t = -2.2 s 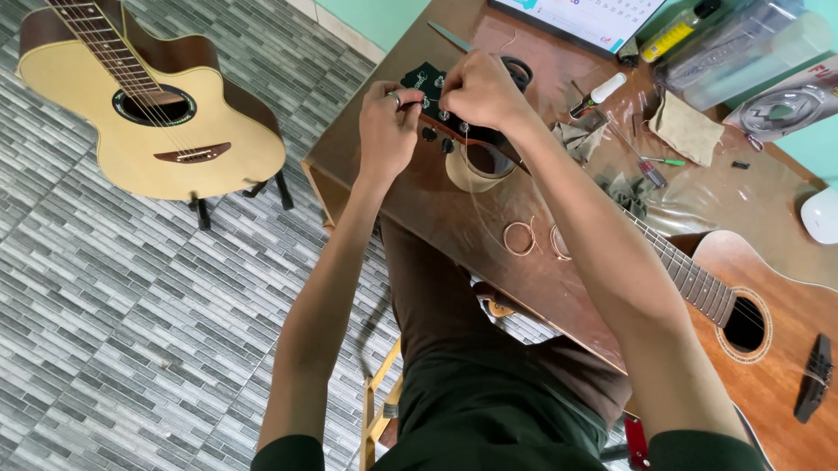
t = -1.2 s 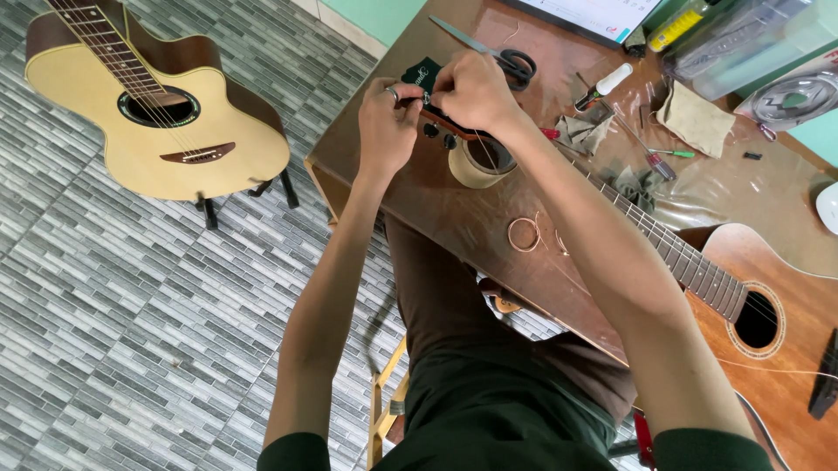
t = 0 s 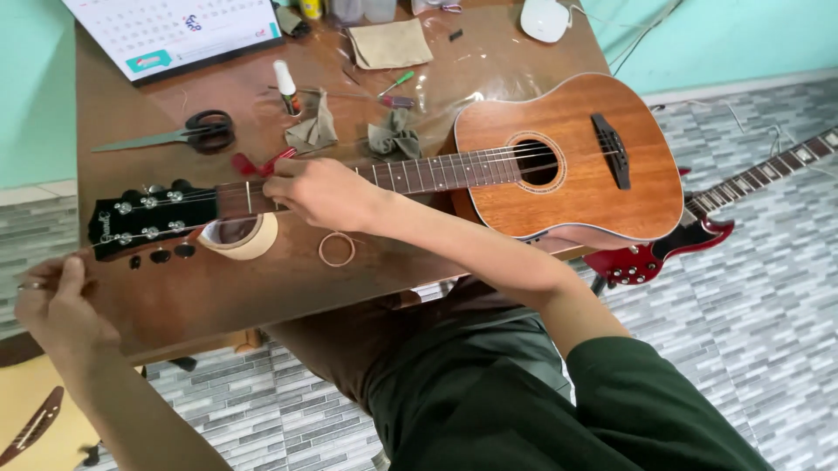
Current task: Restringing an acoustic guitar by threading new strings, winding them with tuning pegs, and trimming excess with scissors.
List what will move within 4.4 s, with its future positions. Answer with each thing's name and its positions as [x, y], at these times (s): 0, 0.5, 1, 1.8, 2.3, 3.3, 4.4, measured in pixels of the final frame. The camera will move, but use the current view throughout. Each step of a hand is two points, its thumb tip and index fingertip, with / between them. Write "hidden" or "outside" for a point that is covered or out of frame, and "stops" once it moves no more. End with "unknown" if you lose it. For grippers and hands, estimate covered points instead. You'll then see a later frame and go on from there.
long bronze guitar string: [360, 186] [361, 196] [372, 199] [375, 191] [372, 182] [376, 185] [398, 182]
left hand: [67, 260]/[81, 261] [77, 259]/[54, 268] [54, 268]/[60, 267] [69, 258]/[80, 253] [72, 257]/[85, 252] [68, 256]/[79, 253] [168, 284]/[160, 286]
right hand: [280, 195]/[278, 196] [445, 170]/[432, 156] [455, 189]/[453, 184] [186, 225]/[195, 221] [236, 193]/[228, 195] [347, 207]/[309, 189] [342, 207]/[303, 189]

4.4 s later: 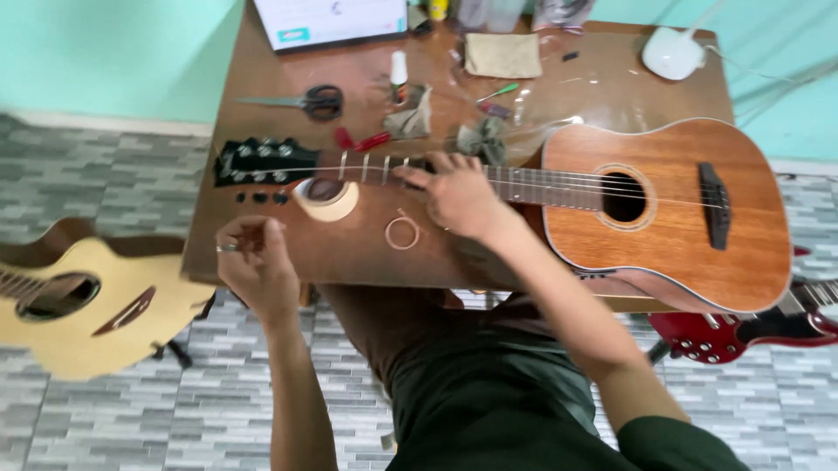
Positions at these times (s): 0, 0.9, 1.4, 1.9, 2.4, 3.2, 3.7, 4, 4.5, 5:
red string winder: [360, 141] [380, 140] [210, 157] [228, 220] [233, 208] [233, 211] [237, 203] [236, 209] stops
left hand: [270, 221]/[264, 222] [376, 140]/[374, 127] [227, 187]/[218, 181] [244, 226]/[225, 230] [231, 235]/[211, 214] [258, 223]/[246, 220] [252, 216]/[243, 215] [246, 221]/[235, 222] [249, 223]/[239, 222] [259, 223]/[256, 221]

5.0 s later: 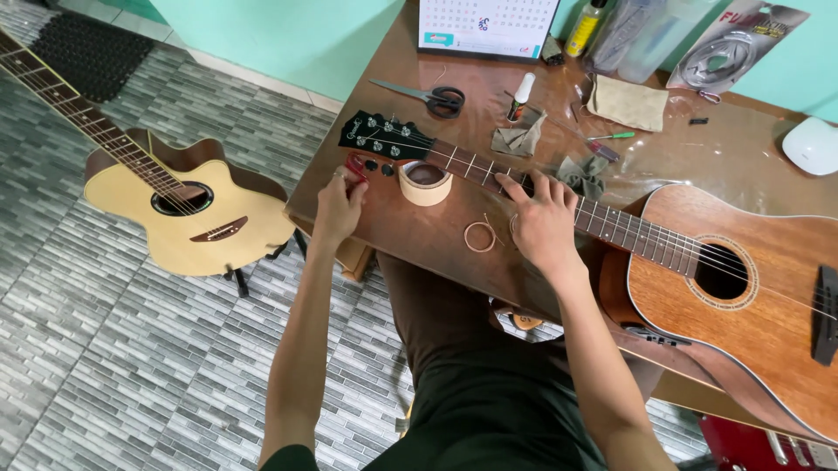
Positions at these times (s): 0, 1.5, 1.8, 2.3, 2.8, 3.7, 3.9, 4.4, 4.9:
long bronze guitar string: [585, 217] [585, 216] [584, 217] [587, 222] [562, 210] [565, 209] stops
left hand: [363, 184]/[361, 182] [353, 163]/[348, 162] [356, 180]/[346, 176] [328, 160]/[319, 161] [355, 181]/[349, 182] [363, 179]/[348, 177] [361, 177]/[353, 180] [356, 165]/[353, 168] [351, 163]/[352, 166]
right hand: [524, 210]/[501, 177] [520, 208]/[500, 175] [520, 208]/[500, 176] [514, 216]/[508, 186] [698, 285]/[732, 269] [758, 250]/[788, 239] [660, 225]/[685, 204] [592, 216]/[604, 201] [599, 207]/[605, 200]

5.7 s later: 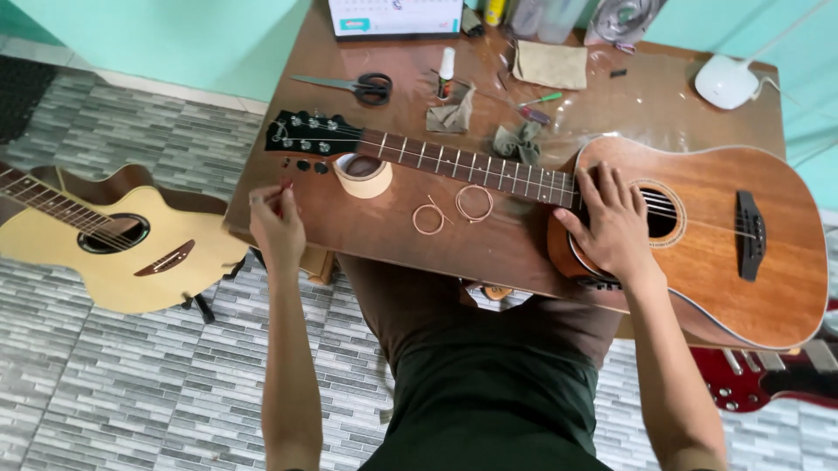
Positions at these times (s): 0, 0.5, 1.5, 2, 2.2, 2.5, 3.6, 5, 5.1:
red string winder: [285, 188] [494, 271] [514, 222] [511, 239] stops
coiled bronze guitar string: [474, 201] [474, 201] [479, 258] [482, 293] [496, 304] [512, 288] [522, 285] [532, 294] [527, 288]
left hand: [289, 191]/[282, 190] [495, 295]/[502, 272] [467, 191]/[468, 169] [462, 304]/[462, 286] [469, 311]/[449, 282] [444, 268]/[434, 254] [442, 232]/[446, 223] [523, 301]/[533, 308] [518, 297]/[513, 271]
right hand: [556, 214]/[580, 172] [503, 271]/[503, 255] [469, 228]/[474, 219] [507, 305]/[499, 297] [522, 319]/[514, 305] [540, 304]/[536, 294] [552, 297]/[543, 287] [550, 288]/[538, 279] [551, 287]/[539, 277]

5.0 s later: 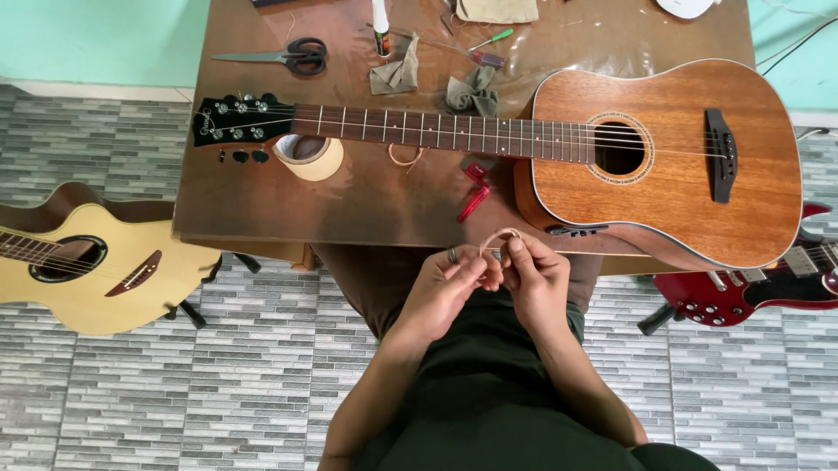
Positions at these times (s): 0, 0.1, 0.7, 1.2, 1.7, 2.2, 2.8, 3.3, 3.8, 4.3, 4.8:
coiled bronze guitar string: [501, 249] [497, 243] [486, 240] [476, 235] [475, 240] [493, 240] [487, 247] [479, 267] [487, 274] [485, 281] [469, 261]
left hand: [486, 260]/[499, 265] [481, 256]/[475, 229] [450, 230]/[461, 225] [457, 254]/[449, 230] [452, 247]/[462, 230] [459, 244]/[473, 249] [451, 237]/[458, 238] [466, 251]/[468, 246] [453, 268]/[457, 235] [466, 265]/[467, 261] [444, 253]/[458, 248]
right hand: [514, 240]/[501, 234] [516, 240]/[503, 230] [514, 243]/[501, 233] [505, 242]/[501, 228] [502, 237]/[497, 227] [527, 221]/[511, 216] [528, 226]/[515, 231] [498, 244]/[496, 251] [495, 248]/[483, 258] [487, 256]/[479, 267] [544, 221]/[535, 213]

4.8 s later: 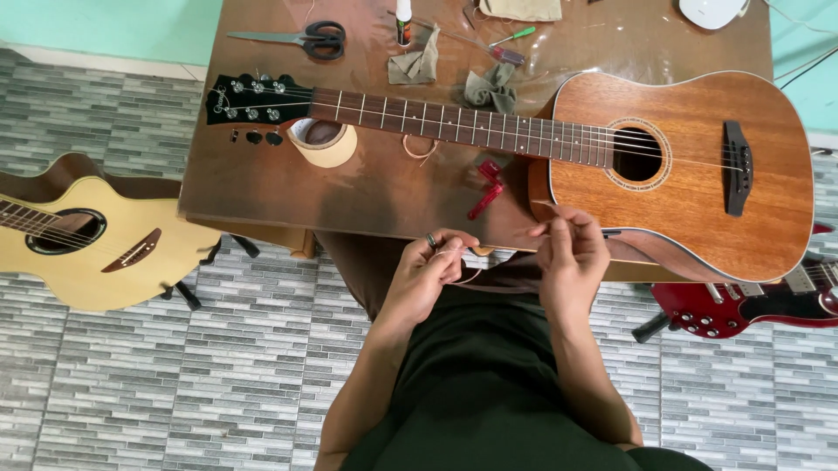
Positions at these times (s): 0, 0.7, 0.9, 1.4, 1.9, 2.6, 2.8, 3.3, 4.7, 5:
coiled bronze guitar string: [482, 255] [480, 259] [504, 244] [501, 237] [489, 266] [489, 270] [475, 257] [491, 234] [476, 266] [486, 263]
left hand: [457, 246]/[472, 242] [479, 246]/[489, 237] [495, 265]/[482, 233] [460, 233]/[468, 224] [483, 251]/[455, 217] [469, 244]/[478, 239] [450, 234]/[456, 228] [463, 250]/[468, 246] [459, 251]/[458, 247] [456, 246]/[456, 245]
right hand: [561, 220]/[553, 211] [486, 267]/[486, 265] [517, 239]/[513, 237] [557, 224]/[547, 210] [518, 242]/[510, 232] [519, 250]/[513, 237] [491, 282]/[485, 259] [493, 240]/[499, 237] [483, 256]/[490, 261] [519, 234]/[518, 215]

